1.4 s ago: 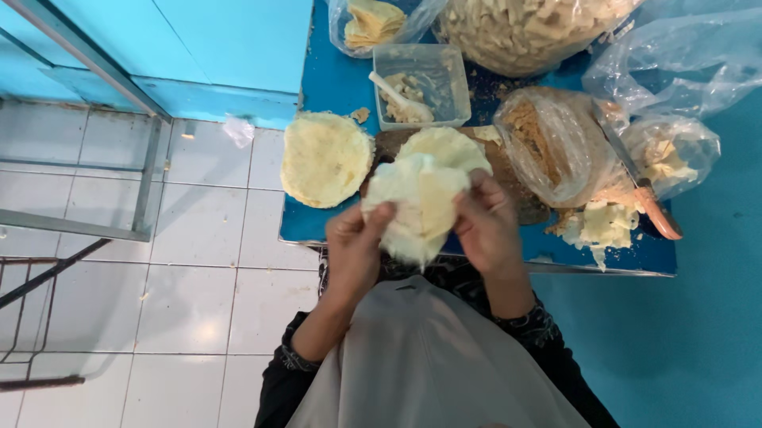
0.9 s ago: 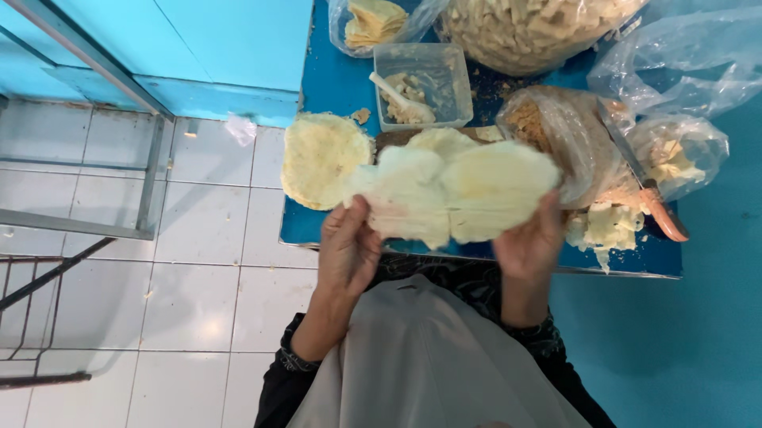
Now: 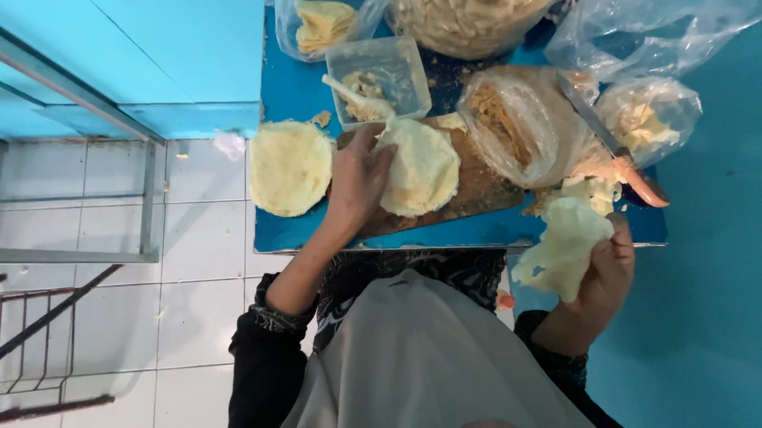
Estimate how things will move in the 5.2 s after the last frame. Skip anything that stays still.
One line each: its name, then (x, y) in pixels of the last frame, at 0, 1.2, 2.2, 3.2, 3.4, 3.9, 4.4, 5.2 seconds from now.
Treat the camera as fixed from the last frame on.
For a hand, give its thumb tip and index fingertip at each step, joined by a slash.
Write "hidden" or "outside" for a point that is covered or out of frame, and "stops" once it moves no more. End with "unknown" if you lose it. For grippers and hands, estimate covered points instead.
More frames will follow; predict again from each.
thin round pastry wrapper: (417, 166) (397, 167) (397, 167) (397, 167) (397, 167) (397, 167) hidden hidden
thin round pastry wrapper: (563, 247) (534, 249) (451, 235) (365, 260) (364, 260) (378, 241) (386, 186) (378, 174)
left hand: (394, 145)/(384, 124) (433, 224)/(418, 175) (383, 226)/(394, 190) (345, 239)/(359, 220) (349, 240)/(359, 227) (336, 224)/(354, 232) (352, 180)/(349, 177) (371, 216)/(372, 196)
right hand: (608, 243)/(598, 231) (569, 244)/(567, 227) (471, 209)/(458, 196) (411, 277)/(404, 272) (409, 277)/(405, 271) (426, 223)/(425, 211) (424, 165)/(430, 152) (413, 157)/(424, 138)

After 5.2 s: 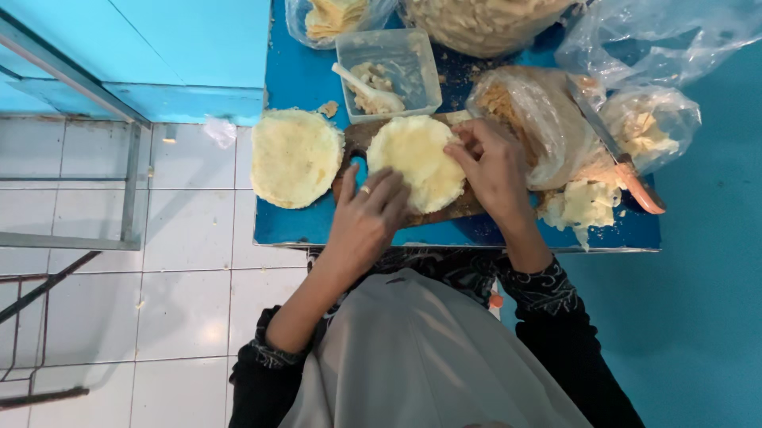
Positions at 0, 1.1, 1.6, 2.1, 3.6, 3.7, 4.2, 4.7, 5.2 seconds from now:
stack of round pastry wrappers: (296, 157) (273, 138) (422, 197) (400, 200) (354, 183) (353, 180) (378, 192) (384, 197) (371, 202)
thin round pastry wrapper: (416, 163) (401, 157) stops
left hand: (401, 206)/(404, 186) (233, 163)/(240, 154) (392, 274)/(344, 213) (365, 230)/(372, 212) (344, 212)/(353, 198) (340, 213)/(350, 196) (372, 231)/(360, 193) (370, 243)/(369, 194) (370, 234)/(350, 216)
right hand: (445, 148)/(457, 129) (437, 180)/(438, 168) (451, 198)/(437, 168) (427, 197)/(433, 160) (376, 212)/(368, 196) (379, 214)/(373, 201) (382, 216)/(379, 205) (383, 234)/(384, 226) (380, 225)/(376, 223)

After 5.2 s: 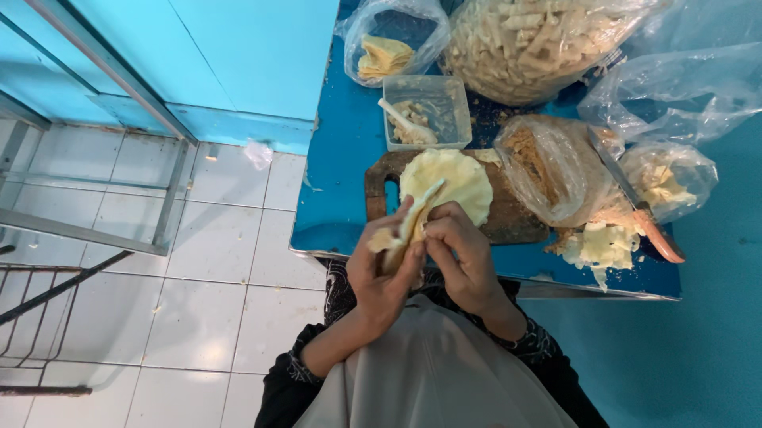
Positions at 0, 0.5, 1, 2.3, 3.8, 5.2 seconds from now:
stack of round pastry wrappers: (411, 222) (403, 223) (397, 225) (431, 233) (444, 279) (365, 222)
left hand: (420, 244)/(404, 225) (400, 246)/(388, 242) (390, 250)/(384, 230) (381, 235)/(385, 220) (426, 245)/(430, 236) (353, 197)/(328, 173)
right hand: (429, 237)/(426, 235) (411, 247)/(413, 242) (412, 250)/(415, 246) (491, 238)/(465, 198) (450, 253)/(445, 241) (558, 210)/(553, 193)

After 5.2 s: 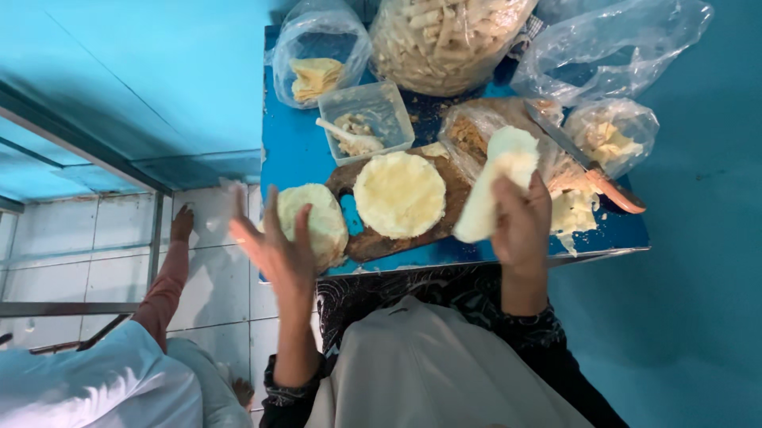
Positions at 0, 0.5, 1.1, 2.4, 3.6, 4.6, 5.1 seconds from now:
thin round pastry wrapper: (497, 182) (401, 232) (410, 226) (417, 226) (415, 213) (462, 137) (381, 192)
thin round pastry wrapper: (497, 182) (400, 226) (410, 228) (419, 227) (403, 235) (225, 255) (226, 258)
left hand: (306, 209)/(274, 191) (335, 194)/(407, 182) (374, 220)/(380, 219) (407, 231)/(403, 225) (396, 234)/(384, 221) (214, 249)/(223, 242) (221, 251)/(235, 242)
right hand: (502, 179)/(497, 164) (442, 205)/(452, 184) (445, 195)/(449, 181) (429, 214)/(427, 212) (416, 220)/(416, 199) (455, 153)/(454, 144) (396, 226)/(381, 213)

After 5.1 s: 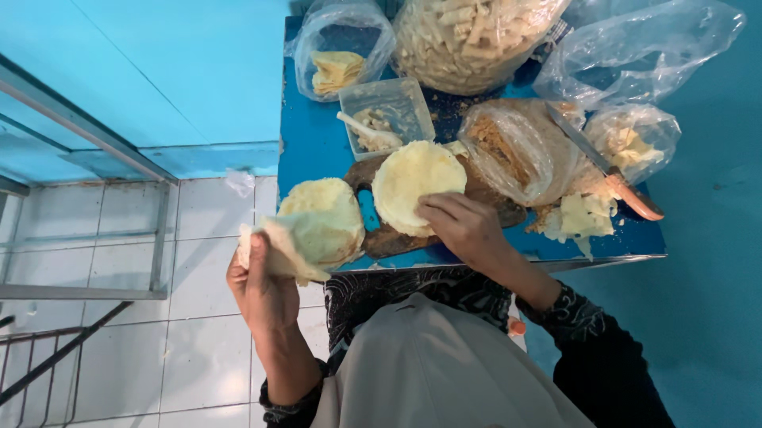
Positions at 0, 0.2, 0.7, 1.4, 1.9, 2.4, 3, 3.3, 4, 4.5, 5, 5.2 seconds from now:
stack of round pastry wrappers: (323, 220) (323, 220) (323, 220) (323, 220) (334, 222) (331, 225) (388, 235) (404, 232) (310, 230) (304, 236) stops
thin round pastry wrapper: (419, 185) (421, 190) (436, 159) hidden hidden hidden hidden hidden hidden hidden hidden hidden
thin round pastry wrapper: (283, 247) (311, 226) (480, 224) (458, 197) (444, 187) (444, 187) (444, 187) (444, 187) (444, 187) hidden hidden hidden
thin round pastry wrapper: hidden hidden hidden hidden hidden hidden hidden (415, 231) (494, 202) (427, 174) (422, 184) (421, 186)
left hand: (254, 241)/(266, 232) (285, 227)/(297, 212) (402, 189)/(421, 186) (401, 196)/(402, 149) (349, 200)/(315, 172) (323, 203)/(299, 197) (305, 235)/(364, 200) (372, 225)/(390, 214) (277, 241)/(272, 218) (277, 240)/(274, 220) stops
right hand: (433, 222)/(419, 208) (429, 246)/(423, 224) (468, 200)/(458, 167) (449, 181)/(452, 142) (455, 176)/(468, 136) (423, 219)/(426, 189) (409, 225)/(403, 194) (415, 212)/(410, 192) (523, 174)/(528, 142) (433, 201)/(419, 185) (406, 215)/(400, 205) (420, 205)/(418, 197)

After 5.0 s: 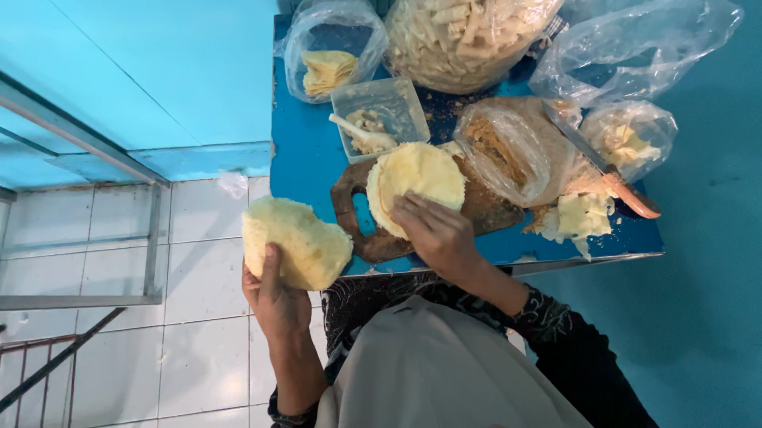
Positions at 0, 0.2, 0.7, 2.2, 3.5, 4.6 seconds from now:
stack of round pastry wrappers: (296, 243) (295, 244) (293, 246) (295, 249) (337, 221) (362, 199)
thin round pastry wrapper: (420, 185) (419, 187) (461, 130) (409, 183) stops
left hand: (269, 249)/(267, 230) (268, 250)/(265, 232) (267, 252)/(264, 233) (271, 253)/(271, 236) (324, 238)/(333, 212) (364, 241)/(371, 222)
right hand: (404, 218)/(398, 208) (418, 207)/(416, 199) (464, 107)/(461, 101) (412, 217)/(386, 201) (372, 250)/(363, 233) (374, 230)/(378, 219)

